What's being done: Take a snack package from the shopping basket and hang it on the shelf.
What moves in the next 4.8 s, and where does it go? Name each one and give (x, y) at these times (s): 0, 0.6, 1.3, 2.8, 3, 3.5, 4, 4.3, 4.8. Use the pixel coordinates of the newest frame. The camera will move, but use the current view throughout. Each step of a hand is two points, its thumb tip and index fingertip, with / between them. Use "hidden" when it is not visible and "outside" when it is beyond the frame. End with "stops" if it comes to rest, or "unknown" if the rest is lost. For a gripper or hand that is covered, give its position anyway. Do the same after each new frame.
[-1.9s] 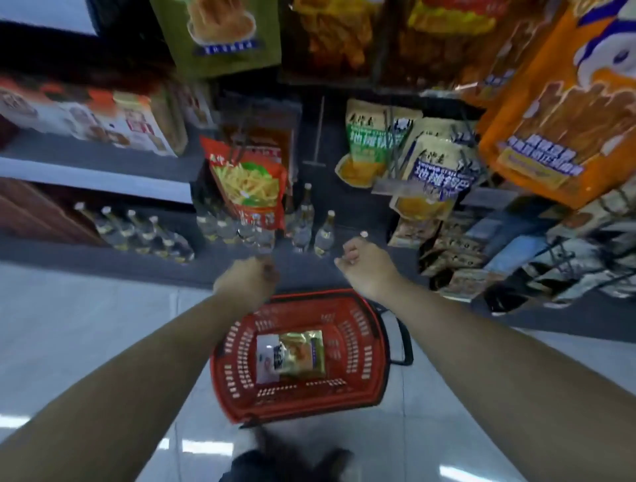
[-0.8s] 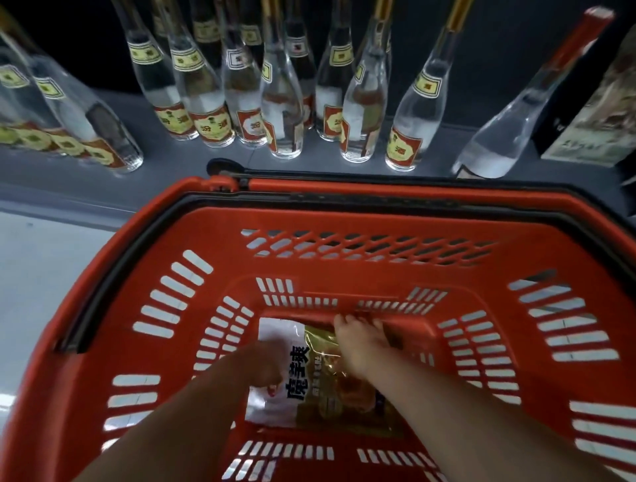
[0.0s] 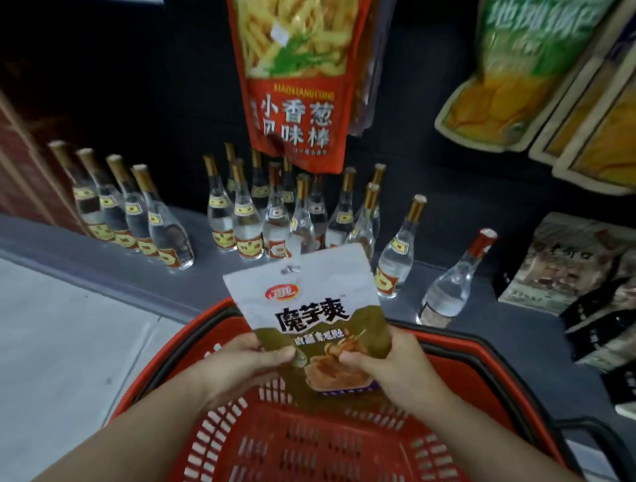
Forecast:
left hand: (304, 364)/(302, 354) outside unknown

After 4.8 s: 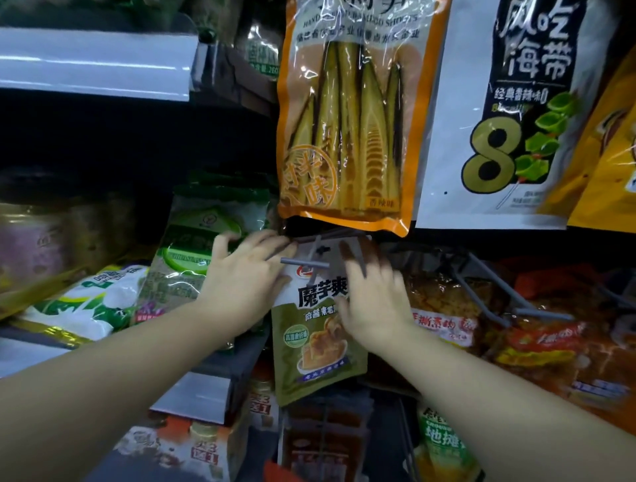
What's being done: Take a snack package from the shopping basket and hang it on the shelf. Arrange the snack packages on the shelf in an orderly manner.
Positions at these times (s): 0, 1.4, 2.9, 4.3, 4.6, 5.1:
olive and white konjac snack pouch: (318, 320) (353, 281) stops
white kelp snack pouch: (522, 89) (522, 89) (522, 89) (502, 87) (507, 91) (512, 87)
yellow snack pouch: (611, 159) (611, 159) outside outside stops
left hand: (278, 282)/(286, 249) (341, 110)/(358, 34) outside (529, 69)/(463, 2) (519, 70)/(460, 5) (551, 59)/outside
right hand: (334, 296)/(343, 239) (634, 6)/outside outside (558, 58)/outside (576, 96)/outside (589, 110)/(611, 22)

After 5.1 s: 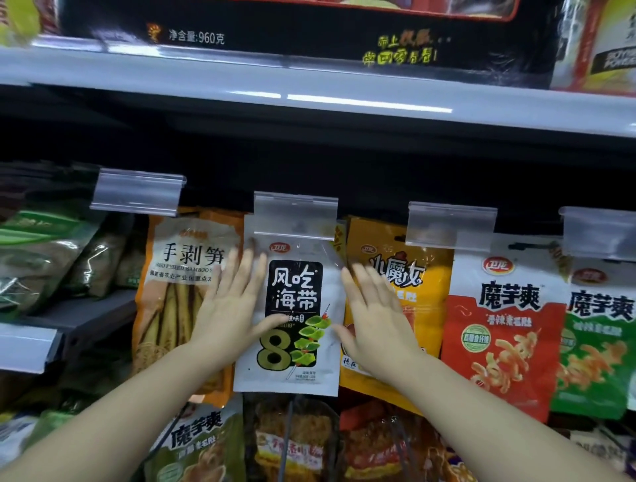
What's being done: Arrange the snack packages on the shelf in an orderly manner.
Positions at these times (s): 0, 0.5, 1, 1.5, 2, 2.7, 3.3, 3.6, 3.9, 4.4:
red and white konjac snack pouch: (505, 326) (505, 326) (505, 326) (505, 326) (499, 328) (483, 325) (493, 325) (499, 325) stops
green and white konjac snack pouch: (598, 333) (598, 333) (598, 333) (598, 333) (598, 333) (598, 333) (598, 333) (598, 333) (585, 332) (582, 340)
left hand: (295, 311)/(261, 248) (287, 311)/(254, 241) (291, 319)/(261, 246) (374, 326)/(369, 290) (494, 297)/(474, 238) (507, 305)/(465, 253) (516, 316)/(476, 248) (514, 312)/(474, 246) (584, 350)/(562, 313) (631, 303)/(579, 264)
right hand: (329, 331)/(346, 273) (326, 309)/(349, 255) (329, 355)/(331, 292) (382, 341)/(388, 293) (526, 298)/(558, 252) (517, 297)/(523, 249) (529, 307)/(536, 250) (565, 319)/(575, 260) (622, 332)/(631, 283) (621, 302)/(617, 257)

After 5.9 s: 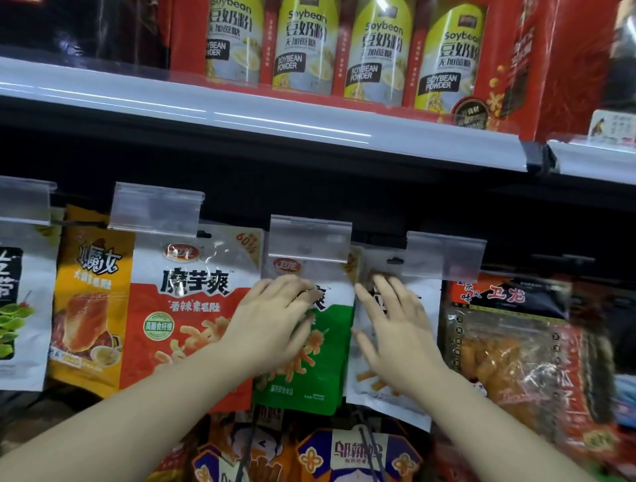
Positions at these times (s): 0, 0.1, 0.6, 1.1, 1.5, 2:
left hand: (310, 320)/(312, 302) (327, 325)/(328, 310) (396, 306)/(389, 254) (389, 310)/(385, 257) (383, 316)/(387, 260) (308, 340)/(305, 286)
right hand: (356, 330)/(363, 296) (376, 336)/(386, 296) (384, 319)/(411, 276) (383, 317)/(405, 268) (382, 325)/(402, 274) (366, 342)/(380, 297)

